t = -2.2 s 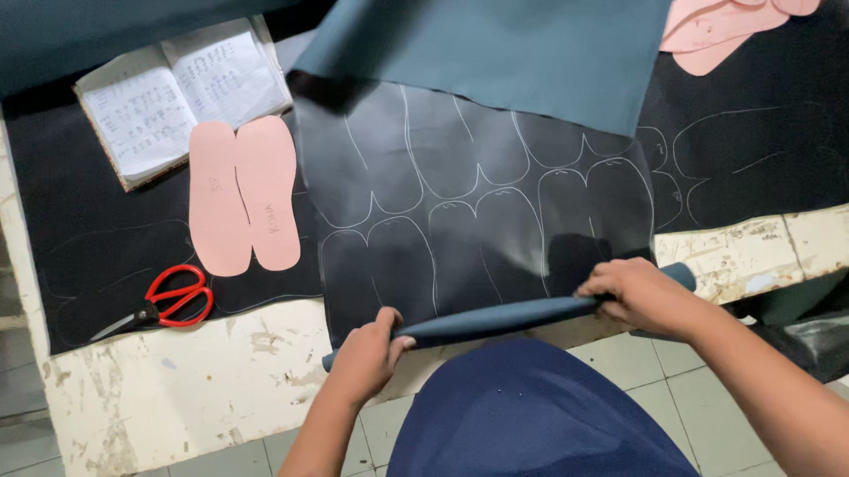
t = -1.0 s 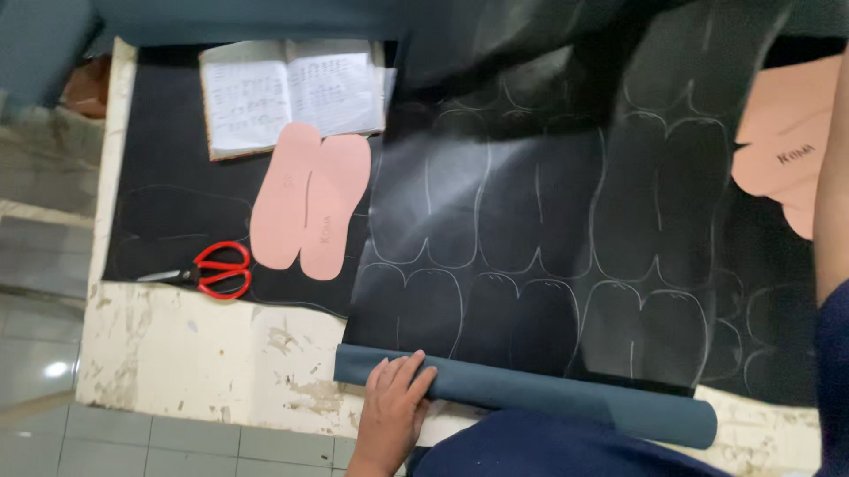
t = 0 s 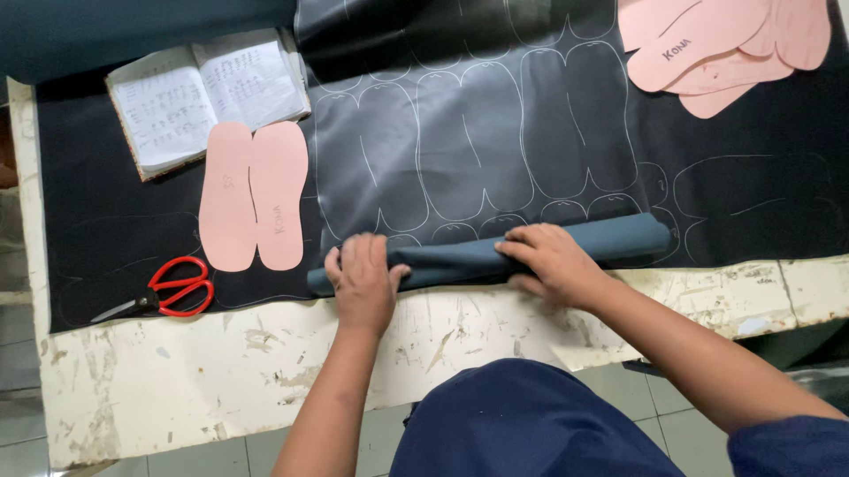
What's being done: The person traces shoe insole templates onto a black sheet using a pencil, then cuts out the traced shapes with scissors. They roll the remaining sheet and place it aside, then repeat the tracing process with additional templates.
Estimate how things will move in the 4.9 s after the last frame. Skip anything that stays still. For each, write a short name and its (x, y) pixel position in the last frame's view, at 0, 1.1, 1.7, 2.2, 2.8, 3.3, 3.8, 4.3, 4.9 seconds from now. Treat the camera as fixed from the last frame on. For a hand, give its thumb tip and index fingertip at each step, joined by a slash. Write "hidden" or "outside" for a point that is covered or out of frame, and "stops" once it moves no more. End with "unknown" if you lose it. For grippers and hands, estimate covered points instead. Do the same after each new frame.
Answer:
black traced sheet with teal backing: (478, 199) (486, 209) (486, 175) (471, 150) (485, 145) (493, 117) (536, 220) (498, 261) (501, 265)
left hand: (404, 267)/(388, 241) (432, 294)/(419, 285) (441, 255)/(427, 224) (425, 238)/(427, 201) (446, 215)/(433, 194) (447, 197)/(457, 180) (450, 335)/(466, 331) (458, 355)/(452, 339) (460, 350)/(458, 325)
right hand: (514, 279)/(502, 245) (547, 303)/(537, 268) (530, 229)/(536, 204) (576, 164)/(593, 132) (614, 17)/outside unknown

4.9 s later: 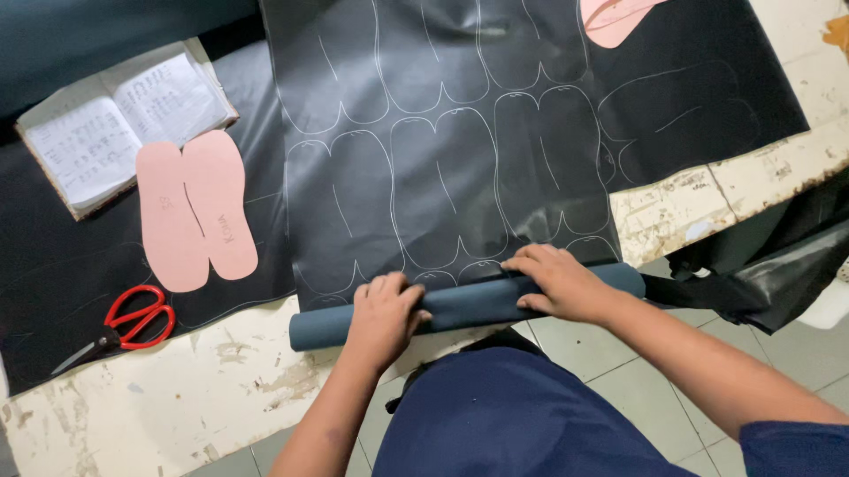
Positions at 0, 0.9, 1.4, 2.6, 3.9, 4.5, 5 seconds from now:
black traced sheet with teal backing: (451, 225) (449, 163) (450, 204) (441, 152) (448, 167) (434, 113) (343, 241)
left hand: (429, 316)/(422, 293) (429, 260)/(412, 227) (426, 329)/(419, 301) (359, 253)/(362, 223) (303, 257)/(272, 272) (325, 275)/(304, 273) (412, 243)/(404, 224)
right hand: (522, 309)/(504, 274) (511, 247)/(500, 214) (538, 310)/(499, 281) (516, 221)/(497, 192) (555, 203)/(558, 141) (471, 156)/(455, 123) (468, 227)/(440, 209)

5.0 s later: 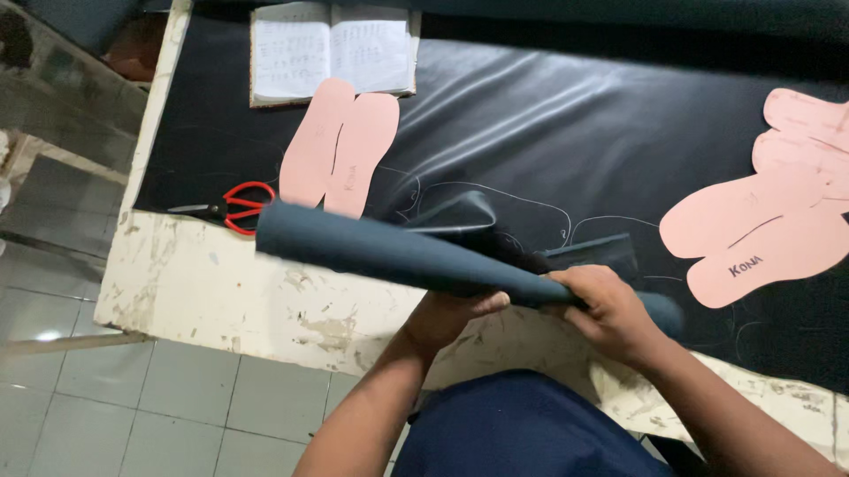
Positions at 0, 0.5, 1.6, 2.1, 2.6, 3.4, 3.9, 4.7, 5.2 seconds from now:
black traced sheet with teal backing: (458, 265) (351, 259) outside outside outside outside outside hidden hidden
large black sheet: (557, 166) (557, 166) (557, 166) (557, 166) (557, 166) (557, 166) (557, 166) (557, 166) (507, 176)
left hand: (505, 294)/(506, 272) (442, 335)/(443, 286) outside outside outside (1, 323)/outside (85, 321)/(58, 304) (197, 202)/(228, 212) (234, 202)/(231, 216)
right hand: (561, 310)/(546, 279) (523, 309)/(489, 243) (69, 335)/(18, 304) outside (111, 275)/(117, 249) (327, 253)/(340, 233) (330, 247)/(341, 218) (443, 251)/(471, 251) (622, 283)/(616, 297)

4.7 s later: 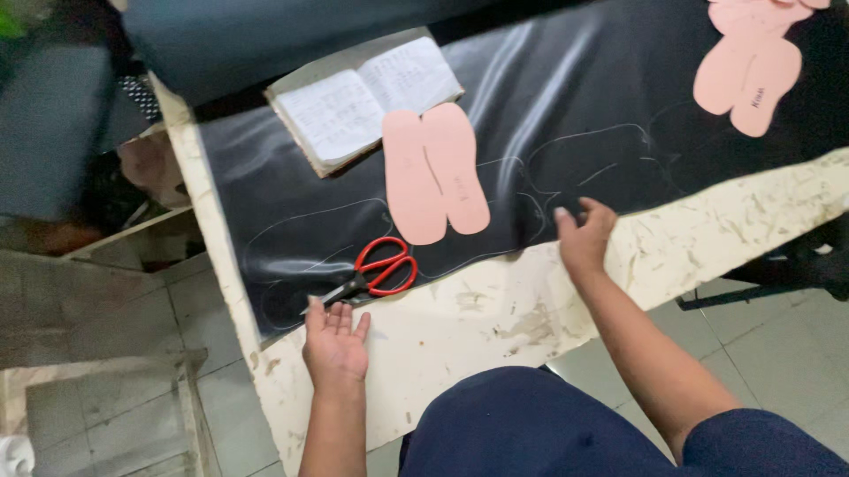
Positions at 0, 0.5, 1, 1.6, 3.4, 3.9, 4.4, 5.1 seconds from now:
large black sheet: (544, 119) (570, 124) (565, 159) (554, 199) (556, 173) stops
red-handled scissors: (369, 276) (369, 276) (369, 276) (369, 276) (369, 276) (369, 276) (369, 276) (430, 382)
pink insole template marked 38: (435, 174) (435, 174) (435, 174) (435, 174) (435, 174) (435, 174) (435, 174) (516, 270)
open notebook: (366, 101) (366, 101) (366, 101) (366, 101) (401, 106) (400, 101) (395, 97) (402, 110)
left hand: (312, 302)/(328, 302) (336, 285)/(341, 300) (359, 349)/(359, 355) (374, 411)/(378, 421) (392, 182)/(367, 152) (404, 174)/(374, 151) (393, 167)/(356, 138) (449, 389)/(404, 360)
right hand: (558, 211)/(579, 199) (696, 157)/(695, 170) (706, 204)/(719, 214) (707, 269)/(727, 290) unknown

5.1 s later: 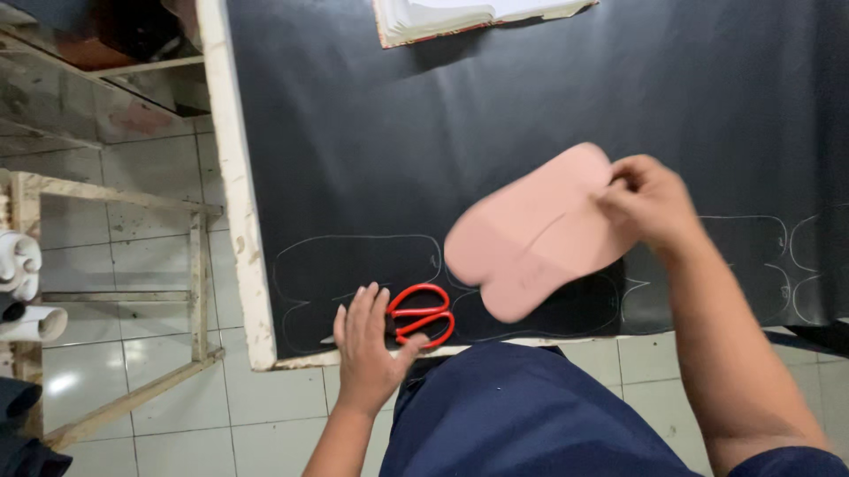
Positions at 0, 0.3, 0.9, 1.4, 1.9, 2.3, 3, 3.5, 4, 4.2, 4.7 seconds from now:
red-handled scissors: (405, 319) (406, 312) (436, 336) (534, 57) stops
pink insole template marked 38: (541, 232) (505, 127) (454, 138) (454, 138) (444, 134) (472, 119) (409, 166) (393, 168) stops
thin marking pencil: hidden (547, 214) (550, 248) (535, 228) (574, 215) hidden hidden hidden (466, 204) stops
left hand: (421, 333)/(384, 289) (416, 342)/(399, 301) (441, 372)/(444, 311) (498, 78)/(536, 14) (466, 185)/(456, 142) (334, 270)/(319, 247) (326, 240)/(297, 203) (298, 236)/(277, 203) stops
right hand: (596, 192)/(605, 175) (593, 128)/(608, 110) (571, 249)/(569, 241) (550, 244)/(551, 238) (583, 220)/(576, 217) (516, 168)/(566, 137) (446, 219)/(477, 189) (441, 222)/(453, 187) stops

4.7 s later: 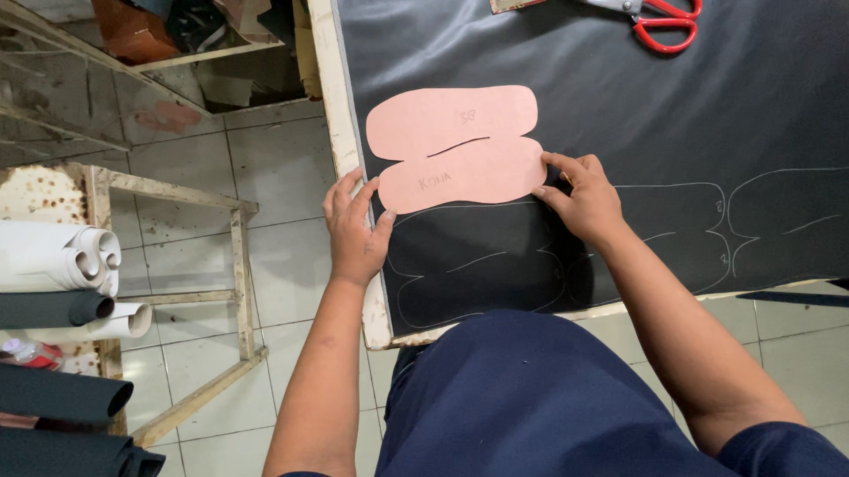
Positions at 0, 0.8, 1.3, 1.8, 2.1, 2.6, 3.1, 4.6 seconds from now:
pink insole template marked 38: (455, 147) (463, 144) (469, 139) (473, 137) (475, 137) (476, 139) (471, 147) (458, 152)
thin marking pencil: (562, 176) (527, 166) (430, 180) (425, 191) (421, 199) (394, 155) (360, 99) (512, 196)
left hand: (391, 214)/(378, 185) (493, 227)/(477, 183) (496, 221)/(484, 181) (495, 226)/(478, 191) (494, 224)/(481, 191) (494, 236)/(477, 186) (489, 237)/(473, 186) (453, 138)/(460, 169)
right hand: (536, 191)/(546, 157) (526, 172)/(525, 159) (440, 214)/(418, 167) (419, 204)/(421, 203) (414, 207)/(419, 205) (392, 164)/(394, 164) (345, 111)/(353, 112) (505, 200)/(507, 196)

